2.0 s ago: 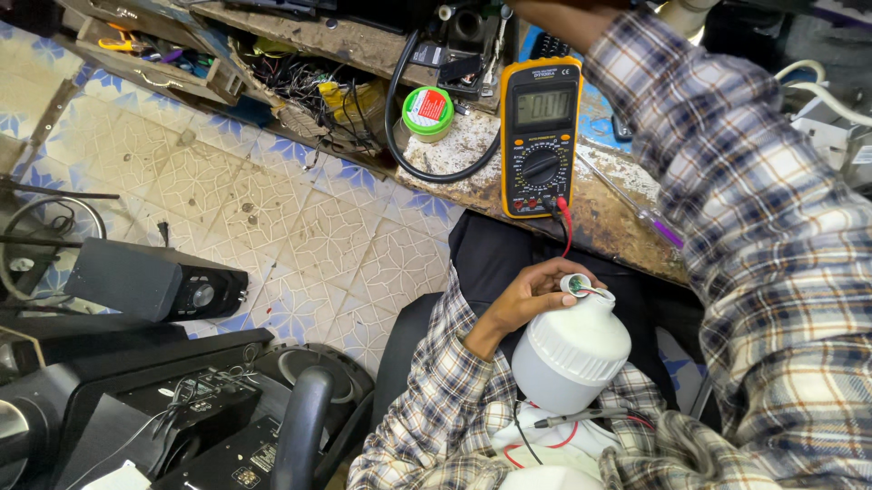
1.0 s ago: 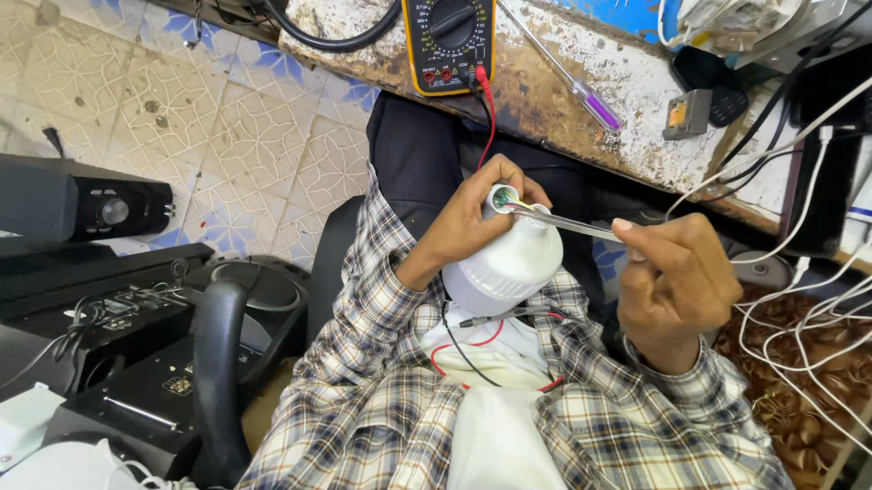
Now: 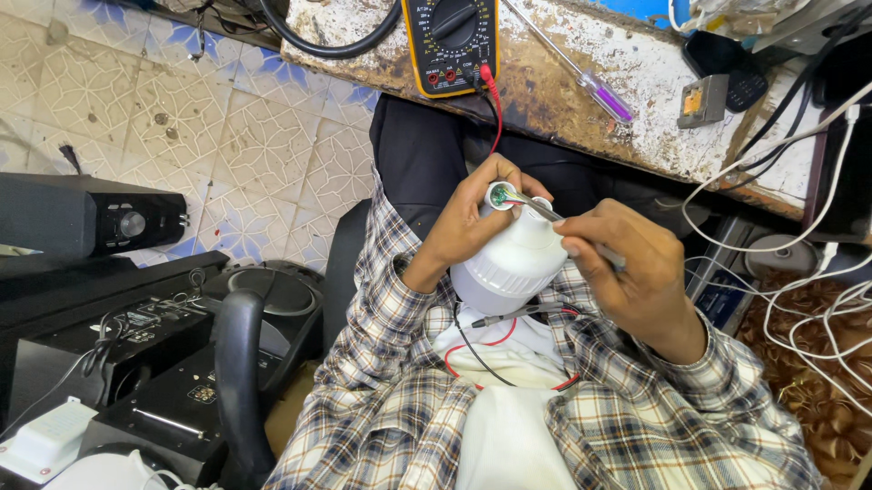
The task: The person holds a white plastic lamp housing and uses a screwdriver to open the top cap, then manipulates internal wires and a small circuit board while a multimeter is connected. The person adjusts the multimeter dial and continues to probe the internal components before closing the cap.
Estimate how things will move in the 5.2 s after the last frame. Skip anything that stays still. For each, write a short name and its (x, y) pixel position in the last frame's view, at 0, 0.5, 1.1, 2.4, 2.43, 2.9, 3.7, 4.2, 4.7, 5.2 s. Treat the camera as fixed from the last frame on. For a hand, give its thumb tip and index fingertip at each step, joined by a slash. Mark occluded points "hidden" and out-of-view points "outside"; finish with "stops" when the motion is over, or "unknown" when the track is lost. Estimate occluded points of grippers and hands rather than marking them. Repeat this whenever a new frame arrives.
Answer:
large white LED bulb: (510, 263) (515, 263) (503, 260) (511, 252) (509, 251) (519, 232) (500, 237) (492, 247) stops
white bulb cap with circuit board: (501, 196) (514, 203) (498, 196) (505, 177) (506, 177) (508, 176) (466, 193) (468, 184) (475, 180) (470, 177)
metal tweezers: (553, 218) (551, 215) (531, 216) (542, 182) (546, 182) (534, 181) (490, 202) (497, 187) (490, 181) (486, 177)
left hand: (525, 218)/(524, 204) (543, 222)/(533, 208) (529, 216)/(518, 204) (535, 195)/(518, 181) (536, 194)/(519, 179) (540, 197)/(527, 179) (451, 154)/(484, 202) (473, 146)/(498, 175) (476, 144)/(494, 177) (474, 141)/(486, 179)
right hand: (569, 243)/(557, 234) (577, 238)/(556, 236) (552, 256)/(525, 241) (567, 208)/(557, 196) (567, 203)/(557, 189) (562, 203)/(551, 187) (499, 218)/(499, 219) (521, 216)/(513, 207) (526, 206)/(512, 191) (513, 202)/(502, 183)

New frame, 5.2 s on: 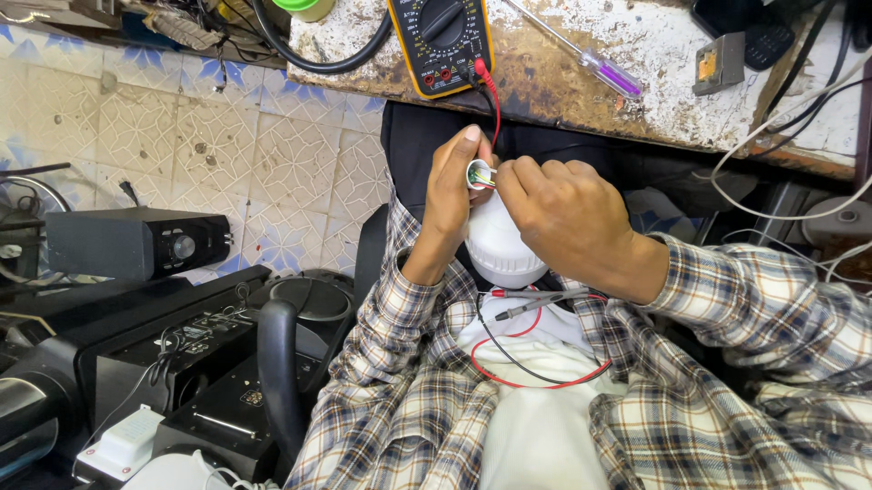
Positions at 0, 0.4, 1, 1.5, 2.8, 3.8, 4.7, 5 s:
white bulb cap with circuit board: (478, 174) (474, 175) (471, 174) (489, 168) (469, 165) (476, 169) (461, 167) (453, 166)
metal tweezers: (493, 173) (493, 175) (492, 174) (501, 168) (490, 166) (486, 170) (476, 172) (473, 169)
left hand: (478, 138)/(494, 174) (476, 136)/(491, 174) (475, 137)/(488, 176) (483, 133)/(503, 167) (470, 133)/(487, 163) (458, 137)/(487, 163) (443, 135)/(471, 160) (440, 138)/(465, 163)
right hand: (523, 195)/(509, 177) (528, 187)/(505, 172) (515, 187)/(502, 177) (540, 191)/(522, 179) (509, 177)/(500, 173) (528, 195)/(513, 183) (498, 200)/(484, 186) (492, 191)/(485, 188)

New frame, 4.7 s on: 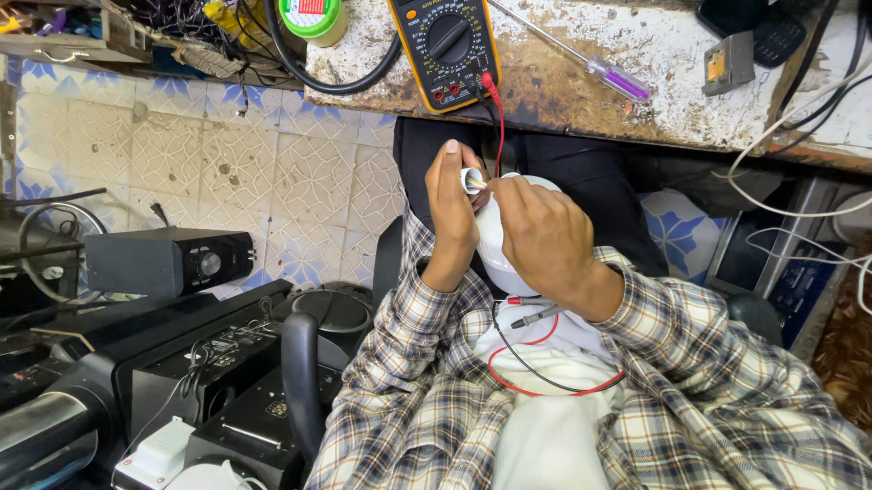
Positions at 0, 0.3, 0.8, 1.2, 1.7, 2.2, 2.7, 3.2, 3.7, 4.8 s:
right hand: (509, 210)/(494, 197) (502, 202)/(496, 200) (527, 196)/(513, 190) (513, 216)/(502, 205) (496, 203)/(497, 206) (519, 204)/(507, 194) (506, 222)/(497, 208) (494, 217)/(489, 213) (504, 211)/(498, 211) (510, 208)/(495, 205)

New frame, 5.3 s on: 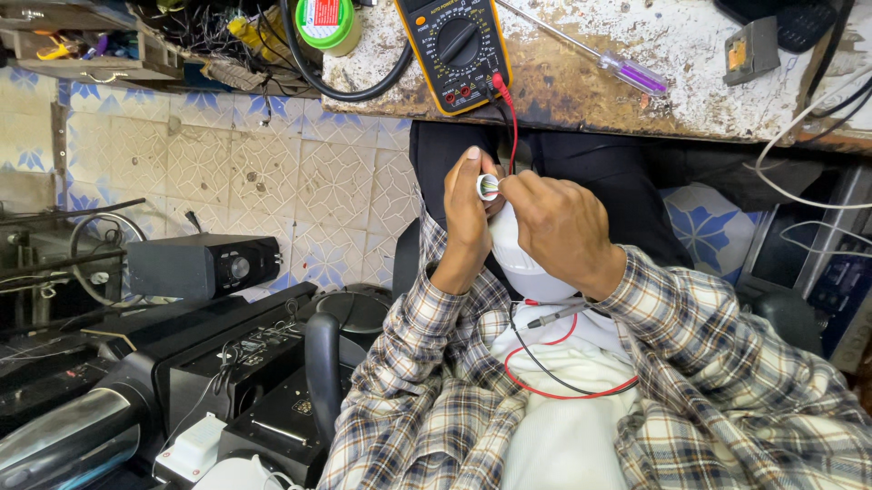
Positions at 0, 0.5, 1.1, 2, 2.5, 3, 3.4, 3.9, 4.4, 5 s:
large white LED bulb: (526, 248) (525, 246) (530, 246) (532, 244) (531, 238) (537, 239) (534, 241) (527, 250) (536, 244) (535, 222)
white bulb cap with circuit board: (488, 186) (483, 183) (482, 193) (483, 200) (488, 199) (478, 199) (479, 198) (477, 198) (474, 193) (471, 175)
metal tweezers: (497, 185) (496, 187) (527, 203) (500, 213) (505, 212) (495, 212) (497, 211) (504, 203) (575, 144) (659, 74)
left hand: (478, 161)/(498, 187) (482, 155)/(495, 182) (487, 158)/(501, 186) (486, 159)/(505, 198) (487, 158)/(504, 197) (471, 161)/(492, 194) (471, 159)/(494, 192) (477, 159)/(493, 192) (472, 157)/(493, 189) (509, 180)/(502, 168)
right hand: (517, 202)/(511, 209) (507, 198)/(512, 208) (534, 221)/(524, 205) (519, 238)/(513, 229) (527, 232)/(525, 234) (503, 223)/(510, 234) (501, 221)/(514, 234) (512, 209)/(517, 219) (581, 190)/(541, 149) (545, 79)/(560, 88)

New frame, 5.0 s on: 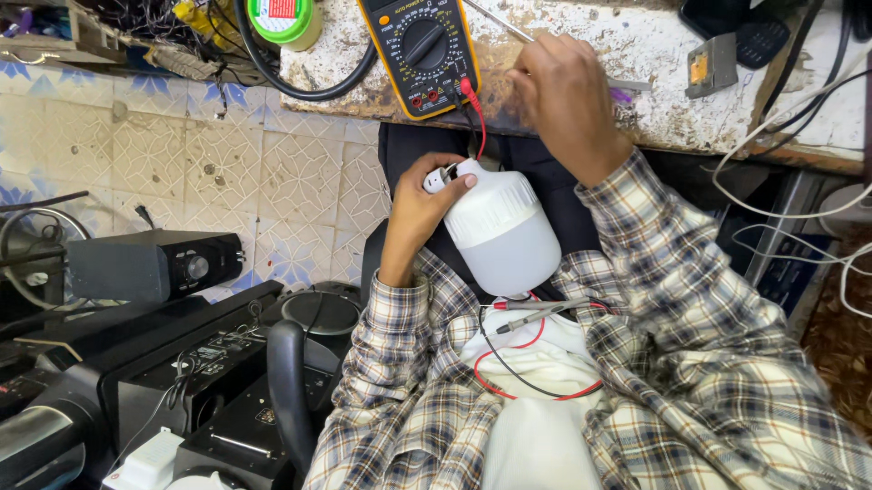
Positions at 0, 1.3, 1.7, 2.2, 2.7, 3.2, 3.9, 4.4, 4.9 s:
large white LED bulb: (499, 229) (465, 225) (499, 258) (496, 287) (494, 282) (536, 247) (533, 244) (532, 239) (552, 257)
white bulb cap with circuit board: (435, 180) (354, 241) (379, 242) (372, 279) (362, 283) hidden hidden hidden hidden
metal tweezers: (620, 83) (589, 29) stops
left hand: (472, 186)/(466, 173) (357, 226)/(364, 235) (358, 243)/(380, 184) (330, 255)/(397, 209) (323, 258)/(387, 218) (524, 334)/(497, 209) (536, 306)/(500, 214) (528, 303)/(503, 209) (525, 342)/(488, 215)
right hand: (509, 84)/(524, 94) (557, 253)/(513, 165) (606, 306)/(546, 193) (566, 281)/(507, 187) (570, 278)/(515, 181) (578, 274)/(568, 167) (537, 264)/(552, 184) (538, 261)/(547, 185) (580, 323)/(580, 192)

